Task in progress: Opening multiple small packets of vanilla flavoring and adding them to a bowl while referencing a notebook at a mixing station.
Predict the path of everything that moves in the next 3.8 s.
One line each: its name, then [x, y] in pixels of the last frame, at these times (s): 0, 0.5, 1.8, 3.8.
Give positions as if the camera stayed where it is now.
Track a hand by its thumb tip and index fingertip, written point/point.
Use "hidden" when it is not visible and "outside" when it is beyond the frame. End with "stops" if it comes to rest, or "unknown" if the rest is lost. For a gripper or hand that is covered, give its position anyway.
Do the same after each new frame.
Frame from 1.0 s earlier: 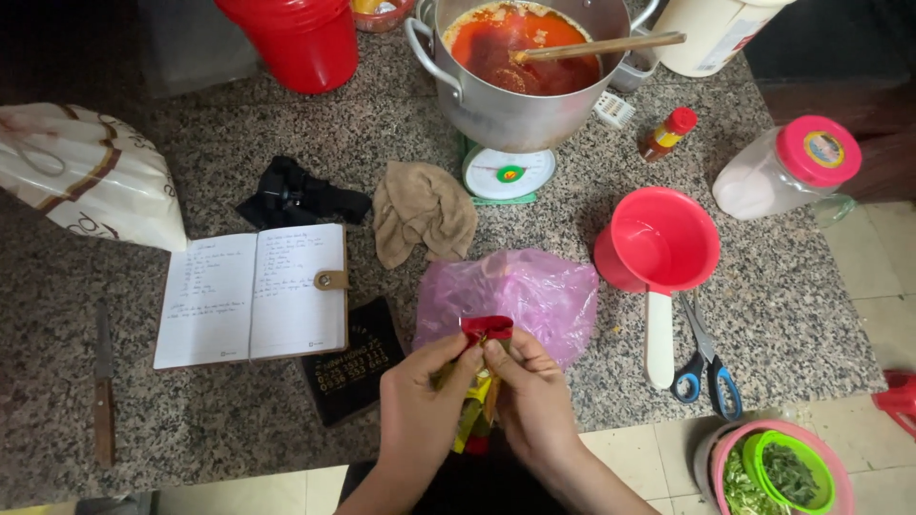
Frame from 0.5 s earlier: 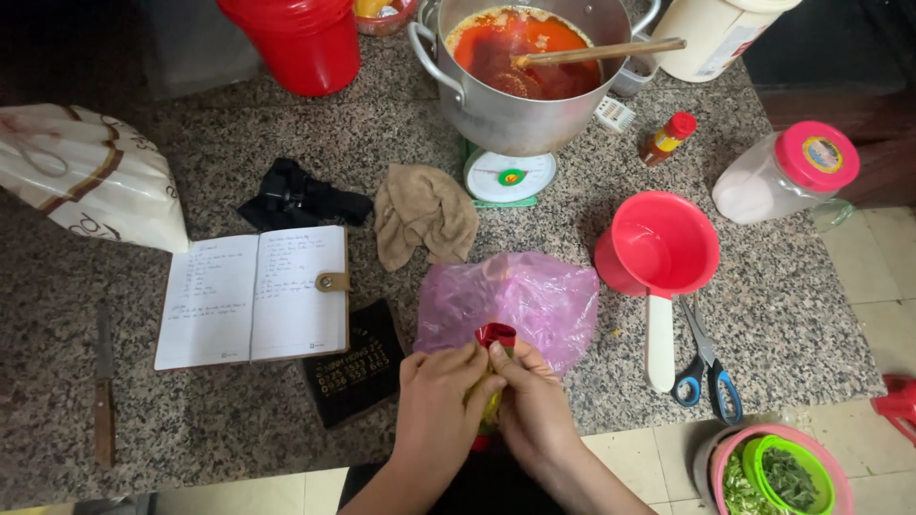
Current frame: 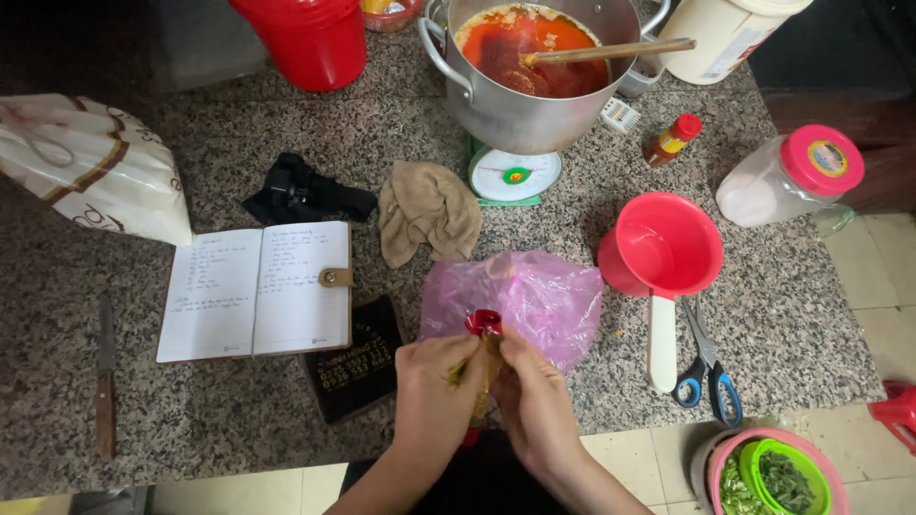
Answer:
red and yellow packet: [478, 372] [461, 382] [447, 381] [483, 327]
purple plastic bag: [512, 305] [512, 305] [512, 305] [498, 361]
left hand: [483, 352]/[486, 345] [477, 367]/[478, 369] [457, 375]/[452, 353] [473, 329]/[459, 307]
right hand: [501, 347]/[488, 324] [491, 389]/[480, 343] [517, 399]/[505, 330] [589, 389]/[557, 374]

